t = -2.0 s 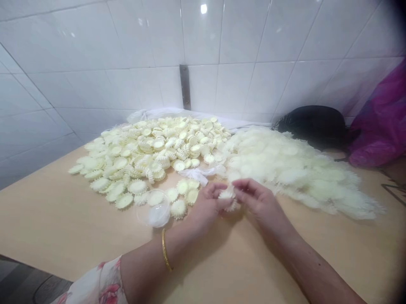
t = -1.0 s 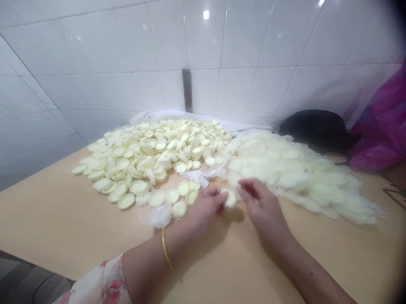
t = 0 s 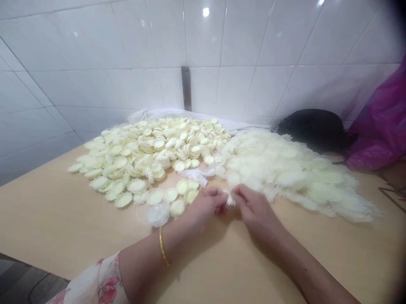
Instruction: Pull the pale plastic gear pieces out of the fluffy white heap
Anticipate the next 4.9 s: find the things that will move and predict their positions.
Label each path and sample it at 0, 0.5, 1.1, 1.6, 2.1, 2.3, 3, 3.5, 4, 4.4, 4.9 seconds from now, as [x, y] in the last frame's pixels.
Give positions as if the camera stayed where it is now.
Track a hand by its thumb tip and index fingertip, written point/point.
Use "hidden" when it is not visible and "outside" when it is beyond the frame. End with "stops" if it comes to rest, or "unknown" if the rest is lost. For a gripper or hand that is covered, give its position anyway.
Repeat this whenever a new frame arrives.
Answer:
small stack of pale gear-shaped pieces: [230, 198] [231, 198] [232, 198] [222, 193] [223, 198] [215, 198] [211, 197] [214, 198] [218, 191] [224, 194] [226, 193]
thin translucent gear-shaped piece: hidden hidden hidden [250, 189] [235, 187] [229, 192] hidden hidden hidden hidden hidden
left hand: [231, 197]/[227, 203] [231, 191]/[225, 200] [235, 194]/[225, 200] [226, 194]/[218, 196] [229, 194]/[225, 188] [230, 195]/[223, 197] [222, 185]/[217, 192] [222, 183]/[218, 188] [229, 193]/[220, 185] [232, 196]/[224, 197] [231, 193]/[234, 195]
right hand: [234, 194]/[235, 205] [233, 192]/[231, 201] [236, 189]/[240, 201] [254, 179]/[254, 190] [239, 185]/[240, 198] [239, 189]/[233, 191] [231, 192]/[225, 177] [232, 167]/[234, 158] [241, 178]/[237, 173] [239, 188]/[234, 191] [234, 193]/[228, 193]

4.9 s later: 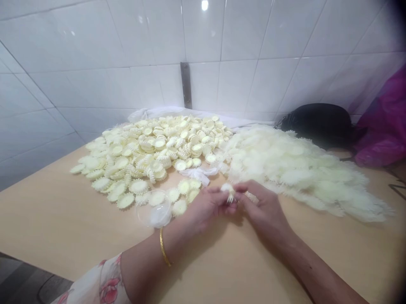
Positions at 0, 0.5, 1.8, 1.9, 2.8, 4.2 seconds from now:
left hand: [234, 192]/[237, 194] [232, 189]/[229, 196] [234, 195]/[238, 201] [233, 198]/[236, 201] [235, 198]/[235, 200] [228, 199]/[225, 200]
right hand: [237, 193]/[231, 193] [230, 194]/[226, 196] [235, 190]/[237, 202] [236, 189]/[237, 204] [236, 191]/[235, 202] [268, 174]/[268, 183]

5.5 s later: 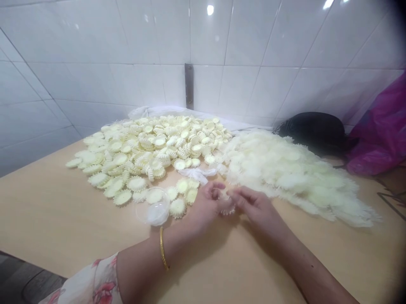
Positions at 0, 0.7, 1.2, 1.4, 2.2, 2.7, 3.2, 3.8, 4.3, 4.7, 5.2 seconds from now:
small stack of pale gear-shaped pieces: [226, 201] [229, 198] [229, 199] [226, 197] [231, 194] [230, 198] [234, 197] [231, 192] [228, 194] stops
left hand: [235, 203]/[226, 189] [229, 200]/[224, 189] [230, 185]/[231, 200] [232, 195]/[227, 196] [230, 185]/[230, 197] [235, 195]/[229, 200] [236, 199]/[228, 200] [235, 198]/[231, 194] [232, 194]/[226, 193] [231, 194]/[229, 195] [231, 194]/[222, 201]
right hand: [231, 194]/[227, 202] [231, 195]/[227, 202] [238, 198]/[232, 202] [235, 198]/[228, 199] [235, 192]/[231, 193] [235, 191]/[229, 198] [237, 189]/[240, 202] [233, 193]/[233, 196] [233, 195]/[235, 203] [236, 192]/[237, 203] [237, 192]/[241, 204]

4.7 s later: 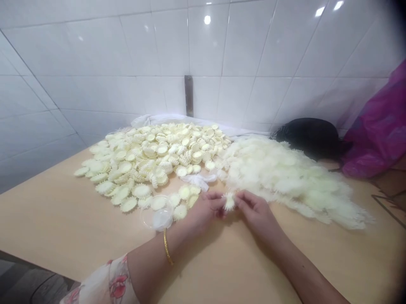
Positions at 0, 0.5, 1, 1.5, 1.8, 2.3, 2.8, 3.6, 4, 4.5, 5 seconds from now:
left hand: [231, 199]/[229, 201] [230, 199]/[222, 207] [229, 195]/[221, 205] [230, 196]/[227, 203] [231, 201]/[224, 203] [231, 205]/[228, 207] [234, 202]/[230, 206] [231, 202]/[228, 206] stops
right hand: [235, 197]/[237, 208] [236, 198]/[240, 209] [233, 200]/[230, 204] [235, 197]/[237, 209] [236, 195]/[238, 207] [232, 199]/[235, 210] [237, 193]/[243, 207] [234, 198]/[237, 208] [234, 199]/[242, 210] [241, 203]/[230, 202] [238, 194]/[233, 193]

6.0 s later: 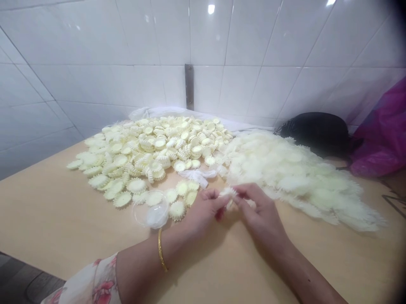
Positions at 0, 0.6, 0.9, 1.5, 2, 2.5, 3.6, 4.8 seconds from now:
small stack of pale gear-shaped pieces: [229, 196] [229, 196] [231, 206] [227, 198] [224, 191] [220, 189] [229, 196] [232, 201]
left hand: [233, 196]/[220, 207] [234, 199]/[229, 204] [232, 201]/[229, 203] [234, 202]/[223, 199] [223, 193]/[219, 194] [222, 189]/[216, 192] [232, 196]/[229, 200] [235, 197]/[230, 205]
right hand: [236, 195]/[231, 192] [241, 201]/[235, 204] [241, 203]/[234, 205] [234, 198]/[232, 206] [252, 188]/[253, 196] [249, 189]/[244, 191] [238, 194]/[236, 204] [235, 198]/[235, 207]

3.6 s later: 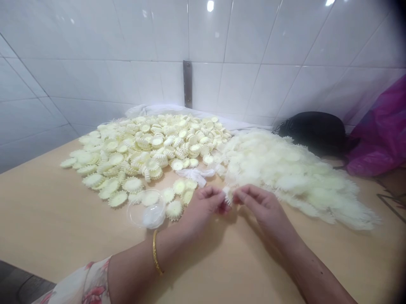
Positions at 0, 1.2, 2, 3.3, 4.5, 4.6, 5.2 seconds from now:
left hand: [231, 195]/[227, 200] [233, 196]/[228, 204] [228, 201]/[222, 201] [235, 204]/[228, 202] [234, 201]/[233, 201] [234, 199]/[231, 200] [231, 197]/[217, 203]
right hand: [237, 194]/[235, 203] [234, 197]/[233, 207] [242, 194]/[243, 203] [234, 192]/[239, 206] [232, 195]/[229, 197] [232, 195]/[230, 199] [228, 200]/[228, 200]

